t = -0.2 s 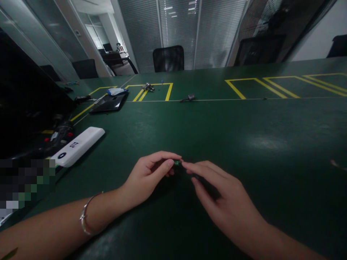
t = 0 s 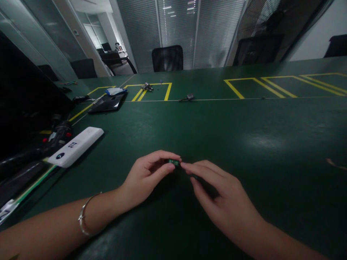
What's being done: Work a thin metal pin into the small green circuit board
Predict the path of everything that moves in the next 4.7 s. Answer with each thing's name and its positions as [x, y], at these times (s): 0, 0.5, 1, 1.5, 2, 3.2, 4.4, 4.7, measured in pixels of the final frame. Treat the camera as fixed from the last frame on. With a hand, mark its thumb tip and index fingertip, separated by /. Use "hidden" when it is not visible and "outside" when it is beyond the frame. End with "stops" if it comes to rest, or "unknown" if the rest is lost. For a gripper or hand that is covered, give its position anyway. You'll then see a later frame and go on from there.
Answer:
small green circuit board: [174, 163] [172, 165] [172, 165] [171, 164] [171, 164] [161, 169] [156, 166] [158, 166]
thin metal pin tool with dark handle: [197, 178] [196, 180] [195, 179] [194, 179] [193, 178] [178, 183] [172, 179] [179, 179]
small black plastic casing: [175, 165] [171, 164] [170, 165] [170, 164] [169, 164] [159, 170] [153, 166] [155, 165]
left hand: [174, 165]/[180, 159] [175, 171]/[178, 163] [175, 173]/[178, 162] [175, 172]/[179, 163] [175, 172]/[179, 163] [159, 169]/[165, 163] [156, 172]/[158, 163] [161, 171]/[161, 164]
right hand: [196, 179]/[178, 167] [194, 181]/[175, 168] [193, 183]/[175, 169] [191, 182]/[174, 170] [191, 183]/[176, 168] [177, 188]/[163, 177] [174, 182]/[158, 172] [178, 182]/[160, 172]

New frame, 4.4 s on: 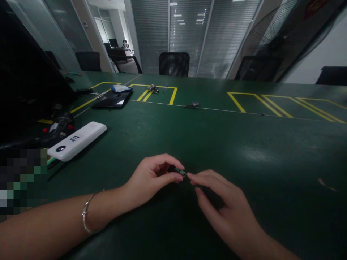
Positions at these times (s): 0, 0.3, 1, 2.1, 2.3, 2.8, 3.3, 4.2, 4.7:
small green circuit board: [182, 173] [186, 173] [192, 175] [205, 199] [201, 196] [200, 194] [200, 192] [195, 195] [183, 180]
thin metal pin tool with dark handle: [200, 187] [209, 188] [217, 193] [216, 187] [206, 189] [210, 190] [217, 198] [215, 208] [207, 194]
small black plastic casing: [179, 172] [183, 172] [190, 177] [193, 195] [188, 200] [188, 191] [192, 190] [192, 191] [185, 178]
left hand: [184, 178]/[185, 170] [190, 178]/[190, 171] [197, 182]/[194, 173] [204, 207]/[194, 192] [212, 246]/[194, 195] [190, 205]/[195, 186] [196, 211]/[196, 182] [198, 200]/[201, 186] [185, 185]/[191, 174]
right hand: [200, 190]/[185, 179] [206, 190]/[191, 179] [214, 196]/[197, 181] [212, 195]/[204, 183] [212, 208]/[198, 191] [205, 199]/[200, 191] [204, 199]/[206, 198] [197, 212]/[200, 204] [198, 196]/[193, 189]

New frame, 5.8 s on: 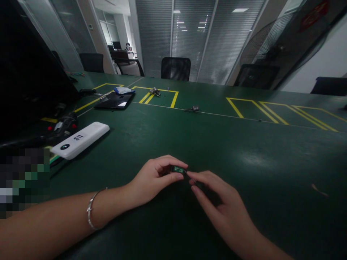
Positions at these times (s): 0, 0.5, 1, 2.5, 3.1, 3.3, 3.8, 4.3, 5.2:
small green circuit board: [178, 170] [178, 170] [179, 169] [181, 167] [181, 168] [181, 170] [183, 169] [192, 204] [198, 192]
thin metal pin tool with dark handle: [200, 185] [198, 185] [199, 186] [201, 181] [202, 182] [202, 183] [207, 183] [212, 183] [204, 191]
small black plastic casing: [181, 172] [179, 172] [181, 171] [181, 169] [181, 170] [182, 172] [185, 171] [185, 179] [187, 194]
left hand: [183, 176]/[189, 167] [182, 177]/[189, 171] [183, 177]/[189, 170] [177, 165]/[186, 164] [183, 175]/[190, 168] [183, 176]/[189, 169] [183, 174]/[190, 170] [194, 201]/[200, 203] [205, 230]/[189, 191]
right hand: [195, 188]/[186, 177] [194, 187]/[184, 178] [195, 189]/[185, 179] [198, 183]/[186, 170] [198, 184]/[186, 173] [198, 185]/[186, 175] [202, 185]/[191, 173] [205, 183]/[197, 174] [203, 198]/[196, 192]

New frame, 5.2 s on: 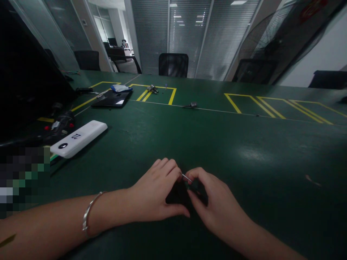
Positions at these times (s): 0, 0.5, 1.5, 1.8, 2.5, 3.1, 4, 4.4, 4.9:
small green circuit board: [187, 186] [190, 180] [187, 182] [185, 184] [178, 176] [176, 169] [179, 170] stops
thin metal pin tool with dark handle: [195, 186] [210, 186] [209, 189] [208, 191] [211, 187] [203, 179] [198, 183] stops
small black plastic casing: [178, 189] [182, 178] [185, 180] [183, 180] [179, 175] [178, 169] [179, 170] stops
left hand: [193, 222]/[181, 186] [181, 191]/[186, 172] [190, 188]/[189, 176] [187, 187]/[187, 178] [181, 183]/[182, 172] [180, 177]/[188, 163] [180, 176]/[186, 169] [183, 179]/[187, 173] [184, 179]/[187, 172]
right hand: [194, 193]/[187, 187] [194, 185]/[203, 190] [192, 190]/[203, 196] [190, 192]/[201, 198] [198, 187]/[202, 192] [199, 181]/[194, 166] [195, 185]/[182, 174] [194, 188]/[182, 177] [194, 188]/[181, 177]

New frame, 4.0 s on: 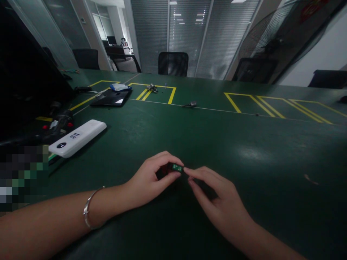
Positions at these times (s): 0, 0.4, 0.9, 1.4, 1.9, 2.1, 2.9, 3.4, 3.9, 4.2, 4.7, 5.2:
small black plastic casing: [178, 168] [178, 172] [178, 170] [177, 171] [177, 165] [177, 165] [178, 167] [173, 161] [174, 163] [175, 164] stops
left hand: [178, 174]/[185, 167] [182, 177]/[185, 171] [182, 177]/[186, 169] [182, 178]/[186, 170] [180, 171]/[184, 161] [180, 170]/[185, 160] [180, 174]/[185, 158] [180, 170]/[180, 157] [180, 169]/[180, 161] [180, 170]/[181, 160] [180, 171]/[182, 165] [181, 172]/[182, 166]
right hand: [194, 183]/[181, 172] [193, 186]/[181, 175] [193, 186]/[180, 174] [191, 186]/[182, 175] [191, 186]/[182, 177] [189, 188]/[179, 179] [190, 184]/[178, 170] [190, 186]/[177, 171] stops

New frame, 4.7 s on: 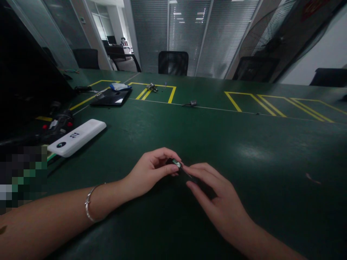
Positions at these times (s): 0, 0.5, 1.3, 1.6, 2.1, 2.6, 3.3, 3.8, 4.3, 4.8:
small green circuit board: [177, 164] [177, 164] [177, 165] [177, 165] [176, 164] [180, 198] [185, 183] [188, 172] [186, 175] [185, 177]
thin metal pin tool with dark handle: [195, 181] [195, 181] [196, 182] [196, 181] [196, 179] [200, 177] [196, 178] [202, 173] [200, 177] [197, 180]
small black plastic casing: [174, 163] [175, 164] [176, 165] [176, 166] [175, 165] [176, 174] [177, 186] [180, 174] stops
left hand: [179, 169]/[181, 163] [180, 170]/[181, 164] [180, 170]/[182, 165] [181, 169]/[182, 164] [178, 166]/[180, 162] [185, 195]/[188, 195] [194, 212]/[182, 182] [176, 183]/[187, 166] [182, 189]/[189, 169] [185, 187]/[191, 172]
right hand: [191, 182]/[179, 170] [193, 184]/[179, 170] [194, 184]/[178, 173] [192, 184]/[180, 172] [192, 182]/[181, 169] [193, 177]/[185, 169] [192, 187]/[182, 166] [192, 178]/[191, 163] [191, 181]/[185, 167] [189, 185]/[183, 172]

